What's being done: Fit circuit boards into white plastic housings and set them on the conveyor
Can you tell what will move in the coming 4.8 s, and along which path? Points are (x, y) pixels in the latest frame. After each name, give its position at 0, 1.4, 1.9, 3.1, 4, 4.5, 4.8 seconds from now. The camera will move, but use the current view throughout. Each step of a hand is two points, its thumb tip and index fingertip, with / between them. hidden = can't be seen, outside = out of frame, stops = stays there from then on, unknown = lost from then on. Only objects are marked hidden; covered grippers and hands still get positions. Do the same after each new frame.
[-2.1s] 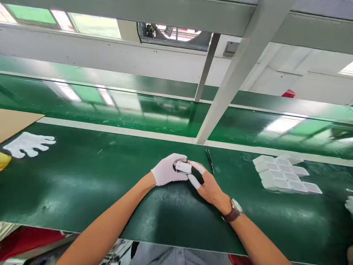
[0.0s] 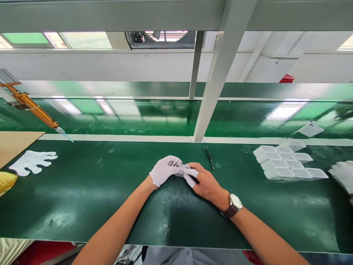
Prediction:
white plastic housing with fitted circuit board: (182, 169) (182, 169) (182, 168) (189, 166) (190, 167) (185, 163) (185, 164)
left hand: (179, 170)/(180, 164) (177, 174)/(178, 165) (183, 169)/(183, 162) (190, 175)/(187, 156) (195, 176)/(191, 163) (188, 172)/(183, 162) (184, 171)/(182, 162)
right hand: (187, 176)/(180, 169) (187, 176)/(180, 169) (187, 176)/(179, 168) (193, 163)/(189, 161) (192, 166)/(187, 167) (190, 168)/(186, 162) (189, 172)/(184, 165)

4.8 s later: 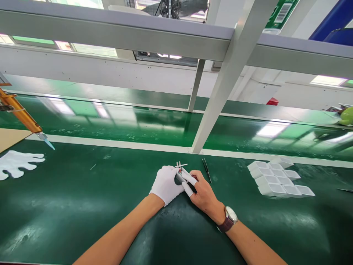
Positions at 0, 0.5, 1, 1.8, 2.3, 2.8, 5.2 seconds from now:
white plastic housing with fitted circuit board: (184, 175) (185, 156) (189, 153) (179, 173) (167, 146) (161, 134) (138, 137)
left hand: (182, 183)/(180, 173) (181, 184)/(181, 175) (182, 181)/(181, 175) (171, 165)/(168, 168) unknown
right hand: (187, 184)/(182, 177) (188, 186)/(183, 178) (187, 185)/(183, 184) (185, 192)/(179, 182) (185, 194)/(181, 191) (184, 193)/(179, 191) unknown

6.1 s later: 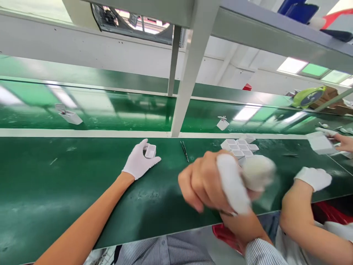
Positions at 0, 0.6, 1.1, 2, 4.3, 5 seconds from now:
empty white plastic housing: (150, 151) (155, 155) (155, 154) (156, 156) (149, 150) (149, 150)
left hand: (158, 157)/(146, 139) (157, 162)/(153, 141) (156, 161)/(153, 141) (157, 161)/(154, 143) (106, 153)/(109, 147) unknown

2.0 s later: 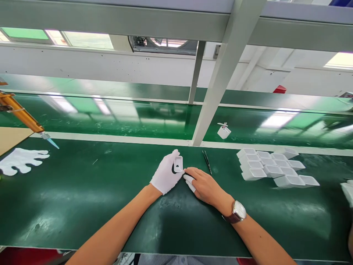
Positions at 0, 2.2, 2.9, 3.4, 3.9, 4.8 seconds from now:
empty white plastic housing: (178, 164) (172, 157) stops
left hand: (179, 169)/(177, 151) (138, 159)/(140, 153) unknown

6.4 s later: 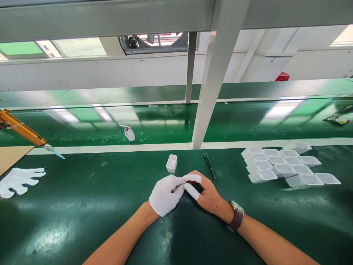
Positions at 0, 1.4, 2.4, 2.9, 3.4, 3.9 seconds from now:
left hand: (179, 184)/(186, 183) (194, 189)/(193, 188) (197, 192)/(191, 182) (198, 191)/(196, 176) (162, 176)/(173, 179) (168, 177)/(179, 179)
right hand: (187, 185)/(182, 180) (176, 220)/(172, 213) (169, 239)/(159, 243) (163, 241)/(162, 241) (166, 211)/(173, 204) (164, 224)/(166, 218)

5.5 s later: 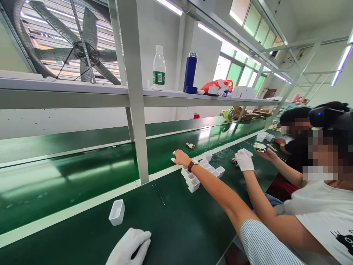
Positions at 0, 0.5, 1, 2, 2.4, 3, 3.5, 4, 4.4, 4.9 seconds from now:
empty white plastic housing: (117, 212) (117, 212) (117, 212) (117, 212) (117, 212) (117, 212) (119, 218) (129, 226) (130, 227) (131, 229)
circuit board with yellow transformer: (190, 146) (185, 146) (176, 150) (121, 232) (129, 234) (138, 225) (139, 223) (131, 219) (125, 226) (122, 229)
right hand: (172, 159)/(172, 155) (185, 149)/(187, 146) (177, 153)/(177, 148) (136, 236)/(131, 216) (148, 218)/(140, 210) (152, 229)/(139, 224) (150, 230)/(141, 228) (149, 224)/(141, 210) (146, 230)/(138, 217) (144, 231)/(137, 219)

